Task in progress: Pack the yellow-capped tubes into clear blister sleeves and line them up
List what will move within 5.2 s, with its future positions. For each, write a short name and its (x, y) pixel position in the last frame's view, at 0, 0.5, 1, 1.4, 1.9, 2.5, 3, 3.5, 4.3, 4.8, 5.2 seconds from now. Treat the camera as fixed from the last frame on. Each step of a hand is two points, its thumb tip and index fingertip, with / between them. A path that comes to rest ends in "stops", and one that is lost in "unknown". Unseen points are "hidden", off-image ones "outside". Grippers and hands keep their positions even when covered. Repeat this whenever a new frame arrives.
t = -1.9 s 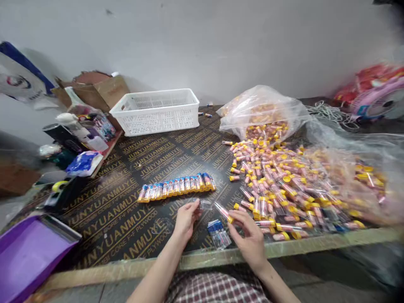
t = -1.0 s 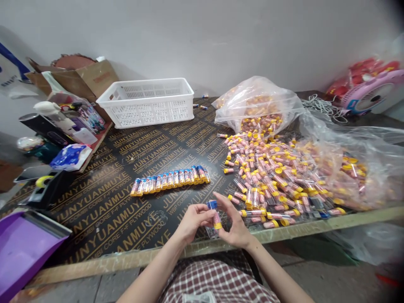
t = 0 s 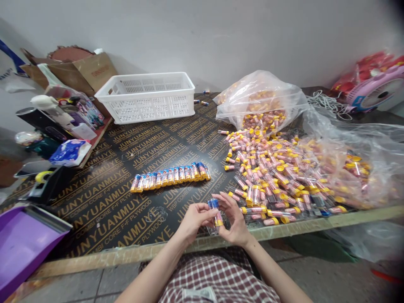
yellow-capped pink tube: (217, 216) (216, 214) (205, 193) (188, 172) hidden hidden hidden hidden hidden hidden hidden
clear sleeve with blue top: (215, 210) (215, 209) (203, 190) (188, 169) hidden hidden hidden hidden hidden hidden hidden
yellow-capped pink tube: (234, 197) (234, 197) (234, 196) (234, 195) (232, 193) (226, 197) (221, 199) (213, 204) (217, 216) stops
clear sleeve with blue top: hidden hidden hidden hidden (212, 215) (210, 212) (202, 194) (201, 196) (216, 210) stops
left hand: (219, 211)/(216, 214) (218, 209)/(214, 213) (207, 189)/(202, 192) (195, 166)/(187, 161) (210, 217)/(207, 217) (207, 207)/(202, 208) (201, 193)/(200, 194) (197, 189)/(197, 194) (219, 211)/(218, 213) stops
right hand: (220, 224)/(221, 195) (218, 223)/(221, 193) (220, 207)/(223, 185) (235, 194)/(232, 191) (230, 195)/(227, 183) (229, 201)/(226, 197) (229, 209)/(226, 202) (223, 214)/(218, 207) (221, 225)/(218, 196) (222, 225)/(221, 195) (220, 223)/(221, 194)

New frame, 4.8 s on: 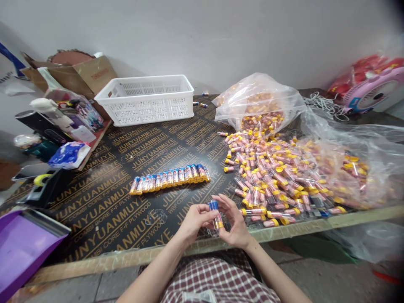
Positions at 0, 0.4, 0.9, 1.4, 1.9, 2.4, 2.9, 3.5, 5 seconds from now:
yellow-capped pink tube: (217, 218) (217, 216) (176, 176) hidden hidden hidden hidden hidden hidden
clear sleeve with blue top: (216, 212) (215, 212) (176, 173) hidden hidden hidden hidden hidden hidden
yellow-capped pink tube: hidden hidden hidden (232, 198) (228, 203) (223, 203) (221, 200) (210, 206) (210, 213)
clear sleeve with blue top: hidden hidden hidden hidden (210, 215) (210, 213) (199, 196) (200, 198) (208, 208)
left hand: (219, 212)/(216, 215) (219, 211)/(216, 214) (191, 172)/(181, 165) (205, 198)/(200, 201) (204, 212)/(204, 210) (205, 211)/(202, 211) (199, 192)/(197, 196) (202, 194)/(198, 195) (211, 202)/(209, 203)
right hand: (221, 227)/(220, 197) (220, 225)/(220, 196) (232, 192)/(230, 182) (228, 195)/(223, 186) (226, 204)/(223, 203) (226, 206)/(221, 200) (228, 210)/(224, 200) (221, 215)/(212, 207) (218, 224)/(223, 192)

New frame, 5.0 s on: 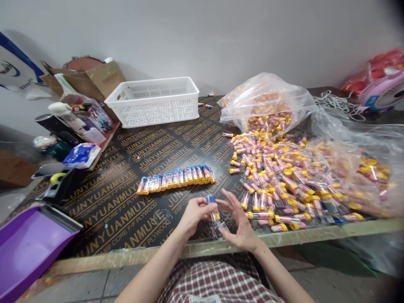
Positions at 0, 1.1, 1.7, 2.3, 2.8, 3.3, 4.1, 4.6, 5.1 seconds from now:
yellow-capped pink tube: hidden (241, 198) (226, 202) (214, 209) (220, 220) (220, 222) (222, 221) (222, 220) (220, 217)
clear sleeve with blue top: hidden (213, 212) (203, 196) (205, 197) (217, 212) stops
left hand: (216, 204)/(214, 204) (210, 208)/(205, 209) (201, 192)/(200, 195) (207, 196)/(204, 193) (222, 211)/(223, 213) (222, 212)/(222, 216) (225, 215)/(223, 217) (224, 214)/(223, 217) (223, 211)/(221, 215)
right hand: (223, 227)/(228, 194) (241, 199)/(240, 187) (232, 211)/(228, 201) (225, 217)/(216, 207) (226, 230)/(221, 198) (226, 232)/(219, 200) (227, 231)/(226, 199) (227, 231)/(226, 198) (224, 228)/(224, 196)

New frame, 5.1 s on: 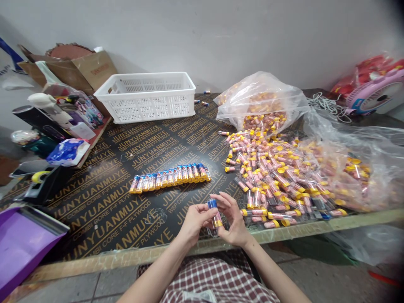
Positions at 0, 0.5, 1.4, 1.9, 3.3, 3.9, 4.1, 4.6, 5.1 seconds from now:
yellow-capped pink tube: (216, 216) (166, 177) hidden hidden hidden hidden hidden hidden hidden
clear sleeve with blue top: (214, 211) (166, 174) hidden hidden hidden hidden hidden hidden hidden
yellow-capped pink tube: hidden (231, 169) (216, 202) (225, 201) (213, 213) (217, 219) (217, 218) (157, 179) hidden
clear sleeve with blue top: hidden hidden (211, 220) (211, 219) (209, 205) (215, 214) (215, 213) (157, 176) hidden
left hand: (219, 210)/(217, 214) (180, 172)/(172, 171) (209, 218)/(208, 218) (206, 215)/(205, 217) (212, 204)/(211, 205) (217, 211)/(218, 214) (218, 212)/(218, 215) (169, 170)/(162, 176) (209, 210)/(202, 210)
right hand: (220, 227)/(221, 195) (229, 172)/(227, 159) (219, 205)/(213, 201) (226, 204)/(220, 198) (221, 219)/(219, 196) (223, 229)/(219, 198) (222, 229)/(219, 197) (225, 211)/(228, 188) (223, 195)/(227, 183)

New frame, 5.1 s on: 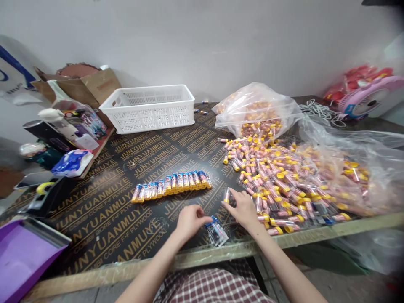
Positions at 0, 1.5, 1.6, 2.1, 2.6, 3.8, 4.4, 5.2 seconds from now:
yellow-capped pink tube: (227, 197) (221, 210) (221, 210) (213, 217) (217, 227) (203, 214) (156, 189) hidden
clear sleeve with blue top: (213, 226) (202, 204) (202, 205) (204, 206) (215, 221) (202, 211) (156, 187) hidden
yellow-capped pink tube: (240, 196) (240, 196) (240, 196) (240, 196) (240, 196) (240, 196) (236, 203) (231, 211)
left hand: (210, 218)/(203, 217) (198, 200)/(198, 204) (197, 199)/(197, 204) (206, 206)/(203, 201) (219, 220)/(216, 222) (204, 208)/(201, 212) (172, 182)/(170, 186) (209, 222)/(207, 223)
right hand: (224, 201)/(227, 189) (230, 221)/(227, 212) (230, 222)/(226, 213) (224, 225)/(215, 214) (223, 236)/(218, 206) (218, 225)/(223, 194) (232, 203)/(225, 192) (227, 210)/(228, 205)

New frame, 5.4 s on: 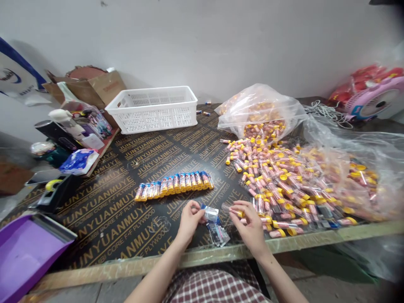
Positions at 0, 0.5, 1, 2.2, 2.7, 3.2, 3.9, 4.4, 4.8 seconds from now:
yellow-capped pink tube: (233, 210) (223, 214) (214, 214) (219, 228) (205, 215) (152, 188) hidden hidden hidden
clear sleeve with blue top: (210, 213) (204, 206) (203, 206) (217, 223) (205, 212) (153, 185) hidden hidden hidden
yellow-capped pink tube: hidden hidden hidden hidden hidden (246, 220) (238, 212) (230, 210) (223, 213)
clear sleeve with blue top: hidden hidden hidden hidden hidden hidden (216, 226) (212, 215) (202, 204)
left hand: (207, 210)/(200, 210) (201, 201)/(201, 205) (203, 202)/(203, 205) (223, 224)/(220, 220) (209, 212)/(204, 211) (164, 179)/(156, 182) (211, 221)/(210, 223) (209, 214)/(202, 211) (201, 202)/(200, 204)
right hand: (233, 212)/(231, 210) (230, 221)/(225, 213) (224, 225)/(217, 215) (224, 238)/(222, 206) (220, 233)/(225, 200) (238, 217)/(235, 205) (237, 213)/(230, 206) (234, 216)/(230, 209) (232, 223)/(228, 214)

